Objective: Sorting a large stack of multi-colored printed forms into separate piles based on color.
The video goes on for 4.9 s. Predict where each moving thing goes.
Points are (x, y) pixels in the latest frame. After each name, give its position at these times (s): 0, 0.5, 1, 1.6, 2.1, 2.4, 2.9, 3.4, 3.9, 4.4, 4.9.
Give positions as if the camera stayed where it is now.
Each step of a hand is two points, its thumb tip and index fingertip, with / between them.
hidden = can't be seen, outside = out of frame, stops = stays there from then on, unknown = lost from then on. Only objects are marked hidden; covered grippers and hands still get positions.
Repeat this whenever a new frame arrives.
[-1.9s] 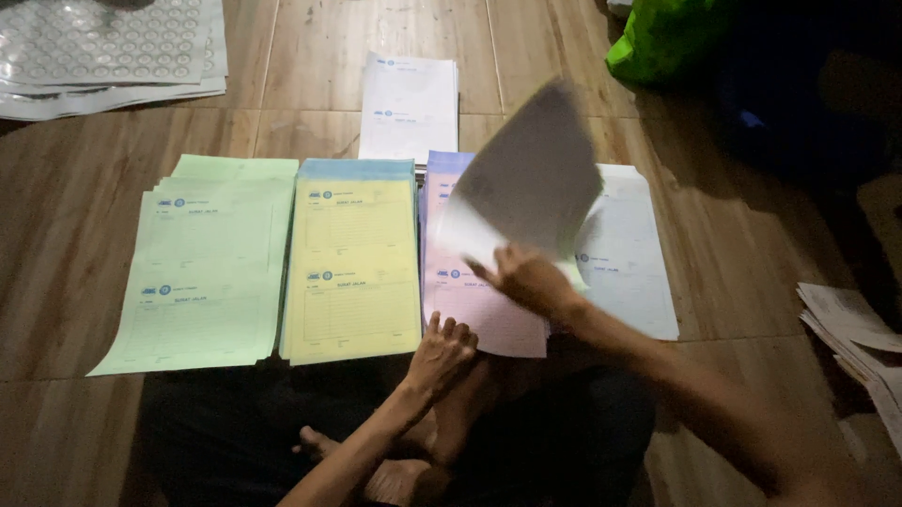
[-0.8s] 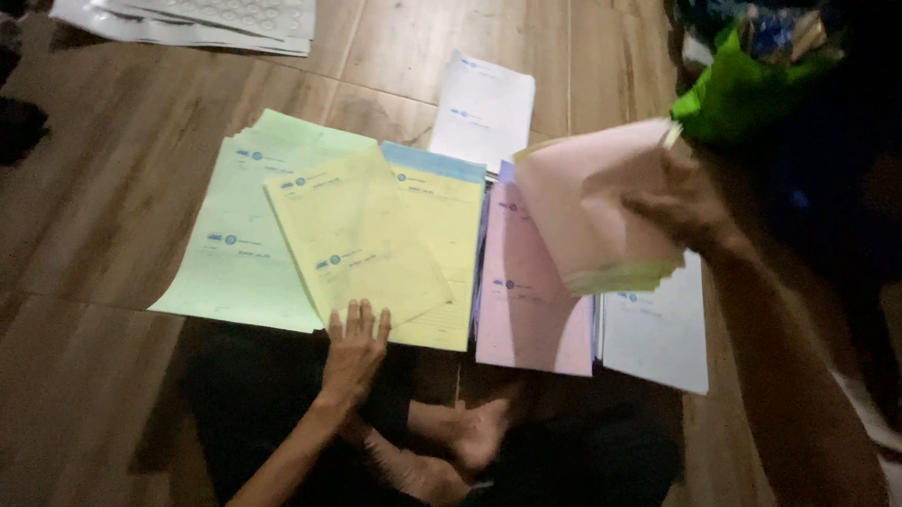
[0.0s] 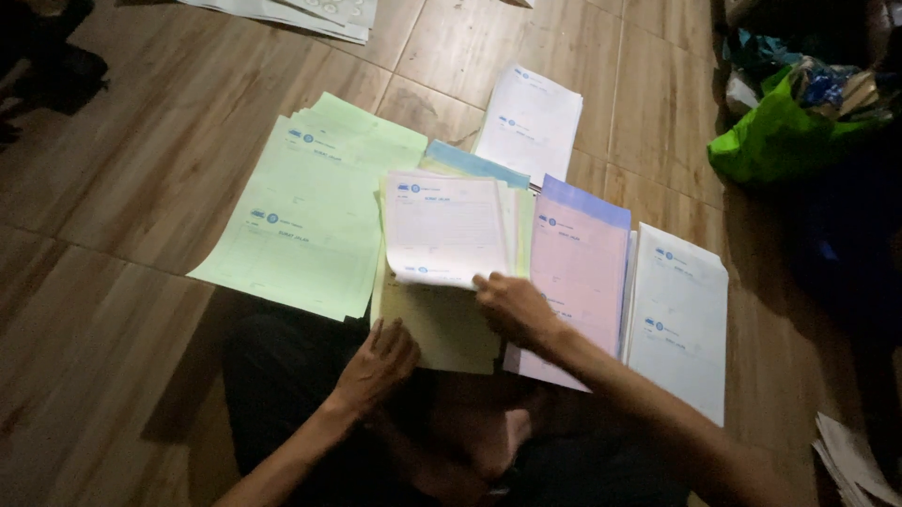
bundle of multi-colored forms: (448, 239) (571, 109) (448, 250) (444, 230) (424, 59) (299, 207) (306, 183) (648, 187) (749, 252) (696, 317) (679, 319)
left hand: (417, 368)/(415, 346) (411, 346)/(417, 327) (410, 336)/(420, 318) (262, 336)/(284, 275) (258, 305)/(251, 304) (243, 308)/(240, 312) (320, 263)/(318, 230) (597, 393)/(613, 384) (644, 384)/(651, 378) (628, 379)/(629, 389) (633, 356)/(637, 346)
right hand: (483, 299)/(490, 303) (634, 124)/(630, 130) (460, 326)/(463, 319) (489, 282)/(496, 288) (389, 142)/(343, 102) (287, 284)/(300, 285) (324, 229)/(334, 235) (721, 173)/(718, 159) (695, 314)/(696, 310) (679, 385)/(672, 381) (673, 392)/(684, 400)

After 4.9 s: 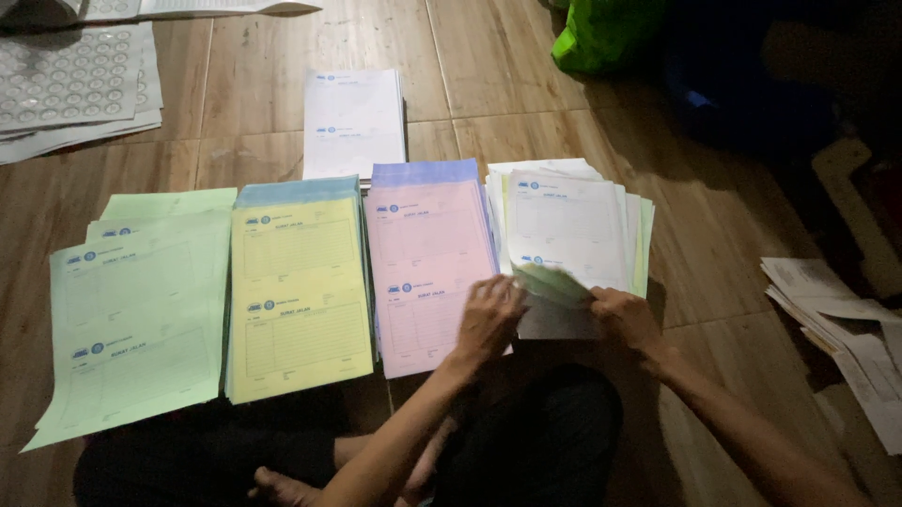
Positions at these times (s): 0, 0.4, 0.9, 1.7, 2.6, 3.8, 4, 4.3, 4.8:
bundle of multi-colored forms: (567, 242) (562, 217) (445, 256) (424, 259) (285, 272) (42, 268) (96, 315) (73, 320) (48, 320)
left hand: (522, 303)/(520, 292) (423, 367)/(424, 355) (421, 360)/(425, 366) (334, 382)/(322, 343) (265, 395)/(265, 398) (148, 414)/(150, 419) (152, 422)/(153, 425) (131, 429)/(142, 430) (131, 412)/(126, 394)
right hand: (590, 316)/(604, 320) (573, 232)/(570, 224) (476, 324)/(483, 328) (470, 308)/(479, 307) (297, 347)/(312, 338) (101, 338)/(103, 339) (153, 380)/(163, 374) (145, 401)/(154, 384) (105, 355)/(127, 354)

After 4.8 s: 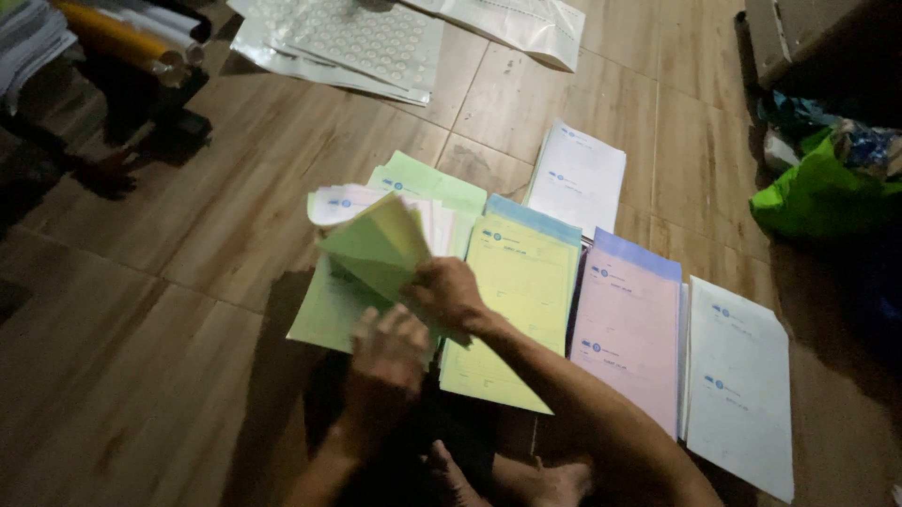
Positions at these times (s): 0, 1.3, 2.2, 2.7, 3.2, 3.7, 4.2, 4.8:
bundle of multi-colored forms: (381, 239) (754, 368) (736, 394) (733, 394) (738, 400) (737, 401) (729, 403) (804, 377)
yellow printed form: hidden (562, 375) (577, 365) (593, 363) (508, 331) (476, 319) (493, 314) (493, 314)
left hand: (423, 348)/(424, 331) (685, 467)/(702, 475) (610, 483)/(655, 450) (561, 425)/(571, 415) (447, 368)/(447, 372) (427, 381)/(422, 381) (587, 469)/(583, 466) (599, 422)/(600, 422)
right hand: (404, 287)/(414, 294) (760, 434)/(765, 443) (744, 474)/(753, 477) (739, 489)/(730, 471) (747, 491)/(737, 472) (749, 501)/(745, 476) (775, 499)/(752, 469) (840, 396)/(844, 379)

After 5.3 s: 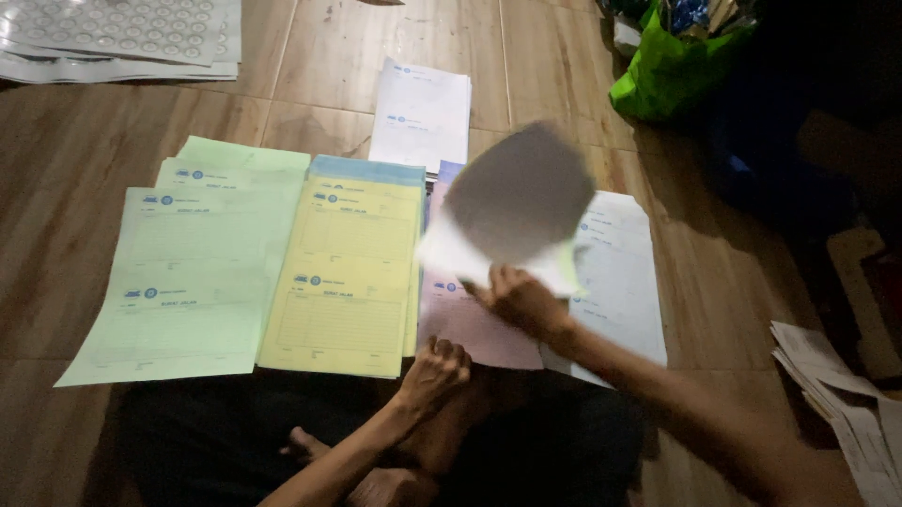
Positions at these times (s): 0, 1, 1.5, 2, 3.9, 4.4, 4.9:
bundle of multi-colored forms: (510, 211) (508, 238) (369, 166) (349, 246) (163, 207) (378, 289) (395, 316)
yellow printed form: (338, 282) (338, 282) (350, 284) (345, 343) hidden hidden hidden
left hand: (456, 357)/(459, 358) (355, 380)/(353, 337) (333, 365)/(332, 357) (330, 353)/(335, 358) (89, 308)/(51, 294) (240, 283)/(286, 278) (314, 310)/(306, 297)
right hand: (498, 291)/(472, 279) (523, 252)/(518, 252) (370, 238)/(370, 245) (376, 328)/(380, 325) (185, 248)/(200, 253) (439, 260)/(445, 256) (465, 302)/(472, 306)

